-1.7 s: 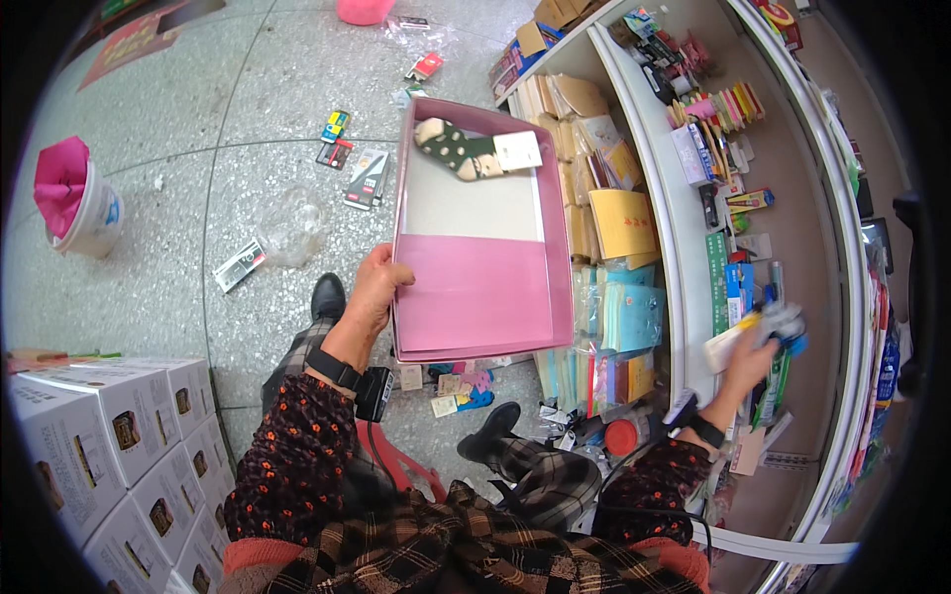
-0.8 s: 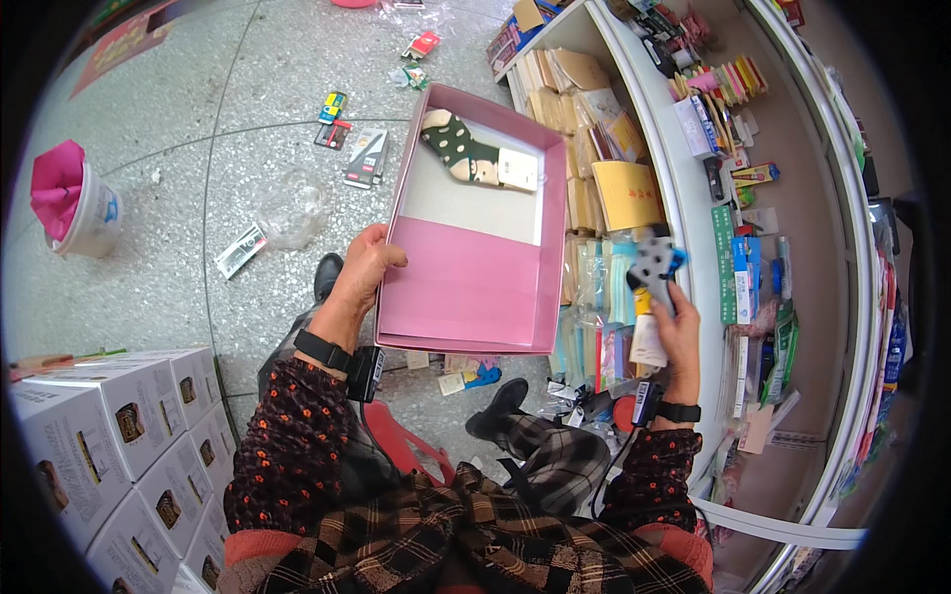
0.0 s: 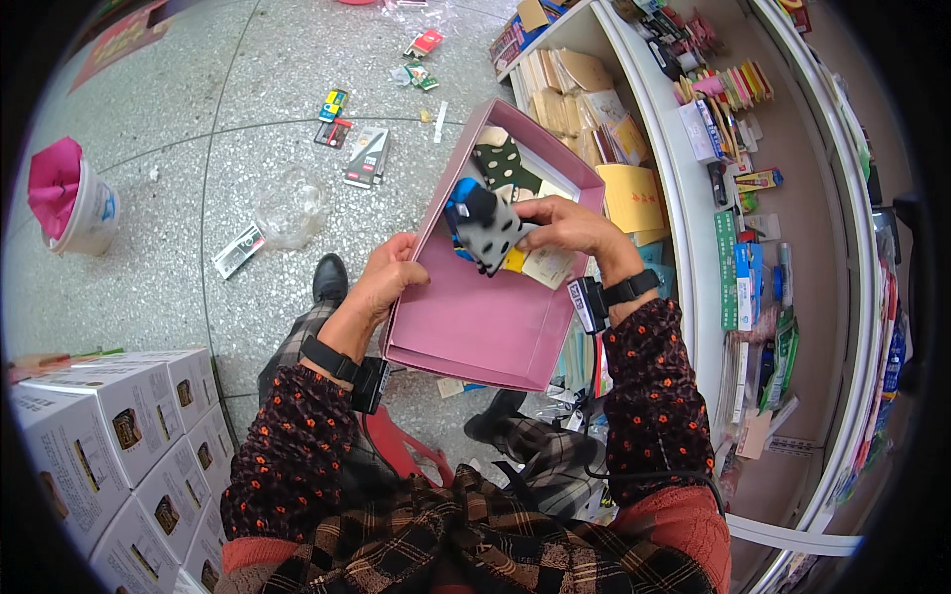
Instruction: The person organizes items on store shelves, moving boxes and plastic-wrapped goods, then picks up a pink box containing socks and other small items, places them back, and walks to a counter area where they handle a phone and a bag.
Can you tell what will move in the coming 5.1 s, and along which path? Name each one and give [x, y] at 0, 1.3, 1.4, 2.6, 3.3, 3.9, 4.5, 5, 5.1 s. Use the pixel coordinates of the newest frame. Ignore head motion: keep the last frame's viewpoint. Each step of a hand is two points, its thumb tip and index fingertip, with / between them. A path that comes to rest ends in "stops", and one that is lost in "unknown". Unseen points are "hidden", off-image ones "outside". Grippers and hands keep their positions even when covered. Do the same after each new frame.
pink cardboard box: [492, 252] [507, 261] [504, 252] [417, 212] [349, 187] [357, 206] [409, 201] [403, 176] [410, 179]
dark green polka-dot socks: [505, 166] [526, 170] [518, 165] [373, 105] [361, 116] [351, 124] [369, 129] [335, 120] [344, 126]
grey socks with black dots and yellow cuffs: [492, 230] [498, 230] [490, 218] [377, 144] [333, 138] [340, 148] [368, 157] [353, 152] [357, 158]
pink socks with blue dots: [485, 358] [485, 358] [485, 358] [485, 358] [501, 365] [458, 362] [593, 287] [582, 294] [609, 293]
left hand: [422, 280]/[431, 248] [428, 289]/[444, 255] [425, 285]/[440, 250] [349, 226]/[345, 218] [287, 203]/[286, 191] [299, 208]/[296, 199] [338, 221]/[336, 216] [365, 231]/[361, 224] [367, 233]/[366, 226]
right hand: [524, 242]/[503, 221] [557, 192]/[560, 169] [544, 215]/[551, 179] [586, 297]/[588, 291] [503, 374]/[497, 370] [461, 351]/[455, 347] [569, 310]/[570, 307] [570, 303]/[574, 288] [585, 311]/[590, 294]

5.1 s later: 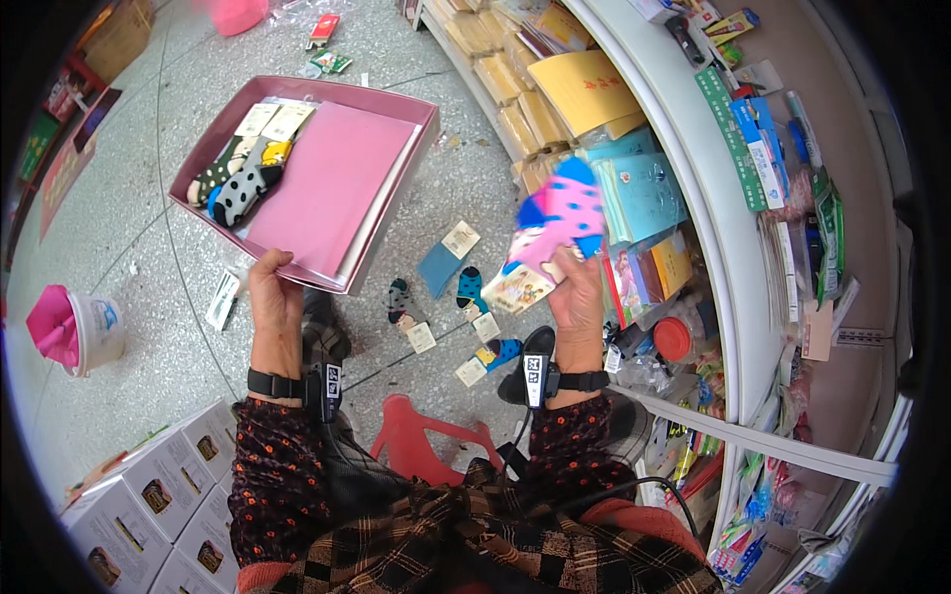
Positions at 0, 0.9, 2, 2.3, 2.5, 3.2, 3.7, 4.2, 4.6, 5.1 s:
pink cardboard box: [308, 178] [477, 237] [488, 242] [487, 245] [487, 244] [489, 253] [433, 229] [277, 202] [282, 220] [293, 234]
dark green polka-dot socks: [220, 166] [451, 152] [476, 155] [483, 159] [485, 158] [486, 167] [387, 119] [228, 165] [232, 153] [244, 154]
grey socks with black dots and yellow cuffs: [247, 187] [444, 199] [465, 205] [470, 208] [472, 208] [471, 210] [386, 161] [226, 184] [226, 174] [235, 179]
pink socks with blue dots: [563, 217] [465, 294] [478, 290] [472, 284] [473, 280] [478, 263] [394, 215] [219, 206] [211, 215] [212, 228]
blue dotted socks with yellow cuffs: [499, 353] [499, 353] [499, 353] [499, 353] [499, 353] [499, 353] [499, 353] [486, 359] [475, 349] [465, 296]
left hand: [287, 251]/[284, 244] [401, 290]/[410, 262] [410, 295]/[425, 255] [411, 299]/[427, 258] [413, 300]/[429, 258] [412, 306]/[432, 265] [343, 268]/[346, 246] [224, 263]/[220, 249] [211, 274]/[209, 258] [213, 281]/[211, 267]
right hand: [554, 244]/[557, 220] [529, 304]/[505, 262] [515, 285]/[500, 270] [502, 285]/[495, 267] [492, 293]/[487, 262] [499, 268]/[494, 233] [595, 240]/[597, 220] [475, 369]/[496, 365] [472, 355]/[475, 350] [468, 308]/[479, 300]

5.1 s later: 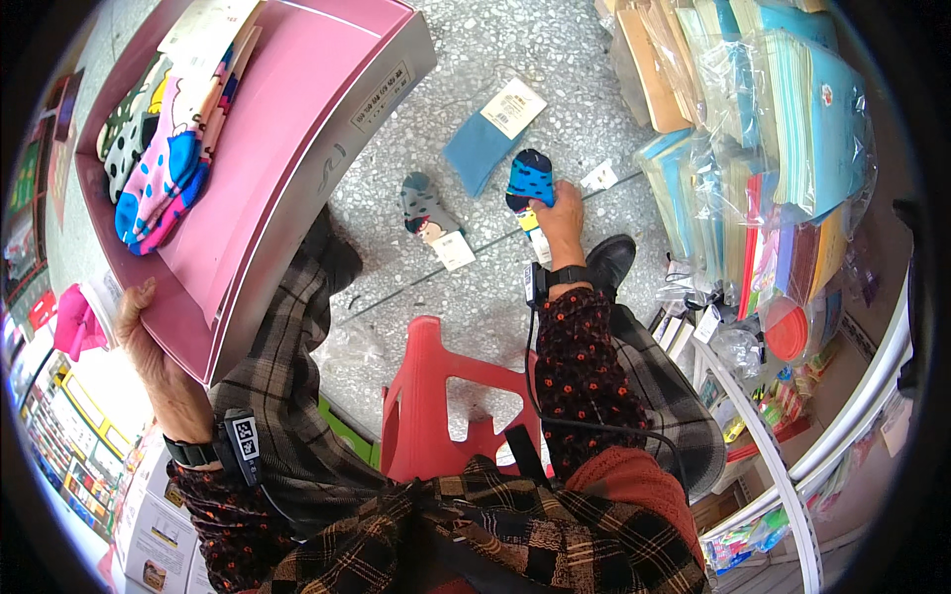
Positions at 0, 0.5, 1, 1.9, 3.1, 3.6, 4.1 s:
pink cardboard box: [238, 163] [241, 129] [225, 123] [266, 187] [229, 230] [264, 186] [223, 105]
dark green polka-dot socks: [131, 110] [117, 127] [106, 86] [130, 63] [79, 80] [120, 46] [87, 91]
grey socks with black dots and yellow cuffs: [131, 146] [136, 149] [145, 117] [175, 122] [131, 140] [171, 113] [123, 117]
pink socks with blue dots: [159, 183] [182, 169] [206, 162] [235, 220] [219, 247] [252, 219] [183, 146]
blue dotted socks with yellow cuffs: [529, 184] [608, 172] hidden [163, 593] [279, 507] [278, 474] hidden
teal socks with dark dots: [532, 162] [576, 175] [843, 329] [203, 370] [364, 363] [334, 341] hidden
left hand: [144, 288]/[142, 266] [183, 276]/[176, 264] [220, 269]/[208, 218] [250, 304]/[253, 241] [227, 341]/[229, 241] [240, 306]/[247, 229] [208, 258]/[200, 212]
right hand: [532, 201]/[551, 189] [559, 167]/[561, 158] [757, 401]/[812, 288] [331, 479]/[221, 418] [435, 408]/[381, 314] [436, 399]/[384, 305] [811, 361]/[841, 350]

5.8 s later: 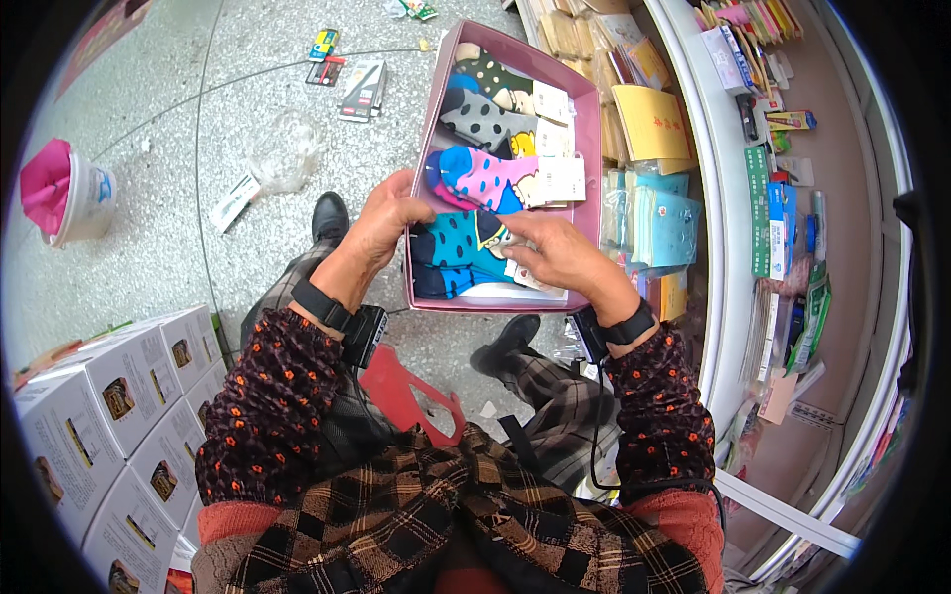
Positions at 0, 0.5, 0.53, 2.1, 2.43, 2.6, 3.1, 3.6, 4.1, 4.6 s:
pink cardboard box: [505, 172] [482, 155] [480, 152] [334, 153] [358, 132] [376, 118] [484, 142] [483, 158] [505, 169] [496, 163]
dark green polka-dot socks: [495, 82] [454, 57] [442, 52] [290, 75] [296, 64] [299, 58] [433, 42] [445, 60] [490, 73] [482, 67]
grey socks with black dots and yellow cuffs: [484, 123] [443, 97] [433, 90] [286, 95] [296, 89] [309, 86] [430, 93] [441, 108] [479, 125] [472, 120]
pink socks with blue dots: [483, 178] [451, 147] [441, 140] [292, 125] [318, 118] [336, 119] [449, 146] [448, 163] [469, 185] [465, 179]
blue dotted socks with yellow cuffs: [453, 279] [443, 250] [436, 246] [322, 204] [362, 191] [390, 191] [459, 247] [441, 262] [418, 286] [422, 287]
teal socks with dark dots: [461, 242] [447, 212] [441, 205] [311, 172] [343, 162] [366, 163] [451, 206] [442, 223] [431, 242] hidden
plain light blue socks: hidden hidden hidden [407, 264] [494, 255] [537, 230] [616, 253] [683, 301] [520, 309] [538, 225]
grey socks with teal dots: hidden hidden hidden [414, 249] [470, 255] [535, 206] [590, 214] [679, 231] [467, 267] [445, 250]
left hand: [430, 215]/[441, 184] [401, 194]/[409, 171] [390, 190]/[395, 169] [259, 178]/[259, 161] [284, 175]/[283, 167] [316, 173]/[316, 165] [392, 192]/[400, 164] [399, 196]/[416, 163] [417, 214]/[434, 184] [414, 213]/[430, 178]
right hand: [507, 255]/[502, 221] [589, 216]/[587, 186] [600, 221]/[600, 195] [411, 279]/[424, 262] [494, 259]/[485, 252] [533, 240]/[543, 229] [601, 270]/[619, 243] [678, 306]/[696, 268] [546, 286]/[504, 260] [570, 249]/[556, 210]

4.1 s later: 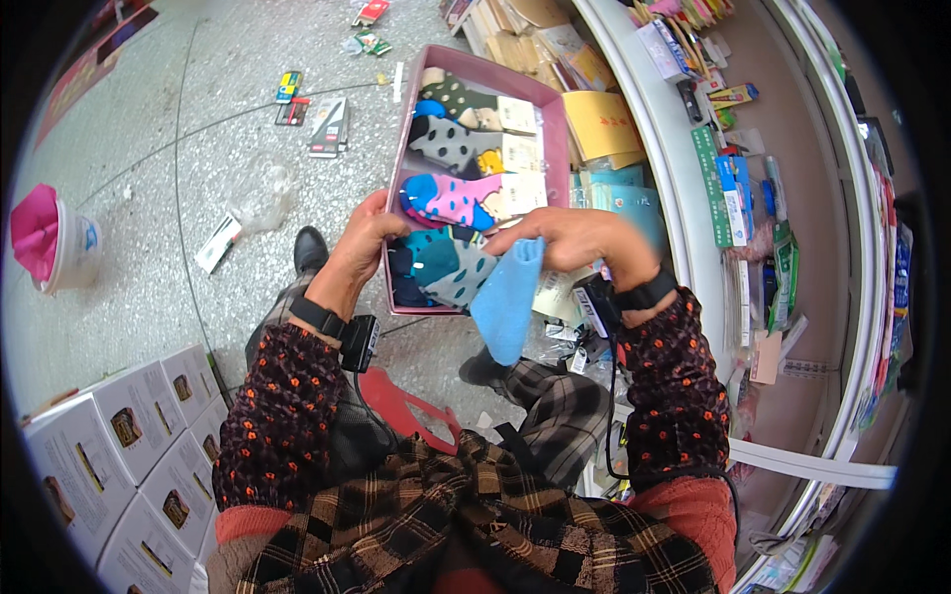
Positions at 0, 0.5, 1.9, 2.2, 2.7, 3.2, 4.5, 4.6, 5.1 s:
pink cardboard box: [478, 181] [470, 176] [415, 143] [504, 199] [580, 303] [595, 276] [707, 570] [700, 583] [803, 532]
dark green polka-dot socks: [458, 99] [449, 94] [386, 74] [528, 90] [654, 232] [640, 179] [766, 546] [749, 564] [821, 539]
grey socks with black dots and yellow cuffs: [452, 146] [442, 141] [395, 114] [513, 153] [641, 302] [627, 233] [767, 553] [739, 565] [822, 528]
pink socks with blue dots: [449, 199] [439, 193] [405, 150] [495, 208] [592, 339] [575, 282] [770, 566] [736, 576] [828, 529]
blue dotted socks with yellow cuffs: [413, 294] [417, 293] [374, 233] [408, 311] [485, 393] hidden hidden hidden hidden
teal socks with dark dots: [421, 252] hidden [403, 213] hidden hidden hidden hidden hidden hidden
plain light blue socks: [508, 297] [505, 220] [461, 64] [599, 109] [683, 254] [644, 212] [760, 593] outside [821, 568]
grey socks with teal dots: [458, 267] [430, 257] [391, 199] [447, 272] [521, 370] [507, 340] [762, 572] [740, 580] [837, 516]
left hand: [406, 229]/[417, 202] [404, 227]/[413, 196] [339, 171]/[357, 161] [392, 214]/[403, 206] [499, 309]/[505, 287] [487, 255]/[487, 237] [758, 521]/[722, 509] [770, 537]/[735, 529] [843, 455]/[824, 453]
right hand: [528, 273]/[488, 257] [544, 239]/[528, 208] [622, 442]/[635, 430] [657, 400]/[658, 375] [638, 442]/[631, 393] [622, 367]/[614, 316] outside outside [777, 573]/[776, 565]

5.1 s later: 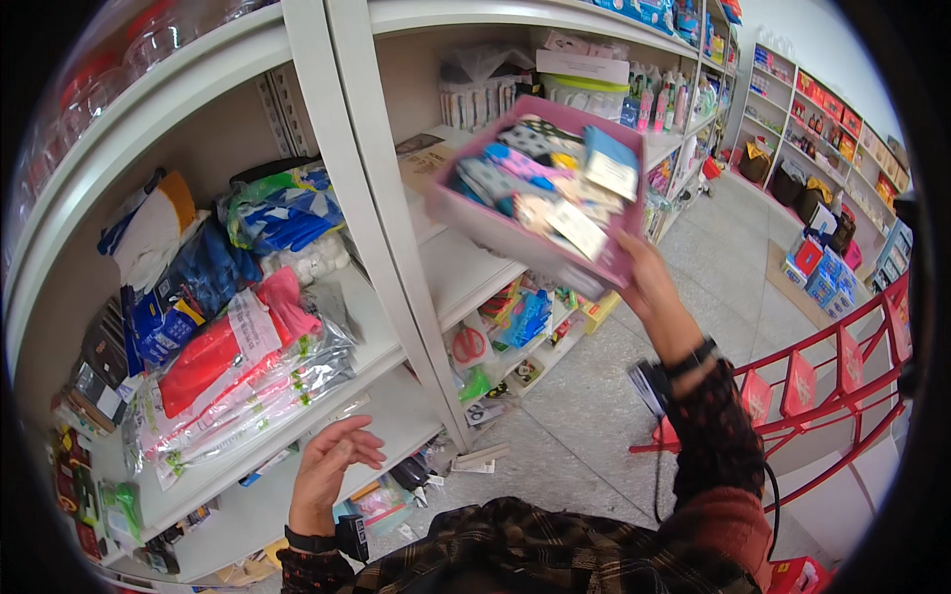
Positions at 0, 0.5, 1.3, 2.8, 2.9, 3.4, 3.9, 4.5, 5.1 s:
pink cardboard box: [542, 193] [457, 154] [446, 162] [435, 162] [435, 162] [435, 162] [435, 162] hidden hidden
dark green polka-dot socks: [553, 135] [456, 125] [470, 120] [470, 120] hidden hidden hidden hidden hidden
grey socks with black dots and yellow cuffs: [530, 146] [434, 130] [448, 124] [448, 124] hidden hidden hidden hidden hidden
pink socks with blue dots: [523, 166] [411, 142] [428, 128] [428, 128] [428, 128] hidden hidden hidden hidden
plain light blue socks: [611, 151] [492, 127] [514, 112] [514, 112] [514, 112] hidden hidden hidden hidden
grey socks with teal dots: [487, 181] [446, 161] [395, 140] [395, 140] [395, 140] hidden hidden hidden hidden
grey cleaning cloth: [521, 230] [521, 230] [521, 230] [593, 162] [589, 163] [527, 297] [440, 438] [403, 424] outside
left hand: [346, 442]/[368, 419] [245, 486]/[258, 470] [309, 250]/[315, 200] [191, 508]/[173, 496] [237, 582]/[220, 574] outside outside outside outside
right hand: [616, 231]/[603, 227] [443, 173]/[451, 183] [491, 182]/[478, 145] [603, 179]/[599, 162] [600, 176]/[594, 159] [578, 296]/[551, 278] [449, 420]/[429, 403] [405, 424]/[395, 399] outside

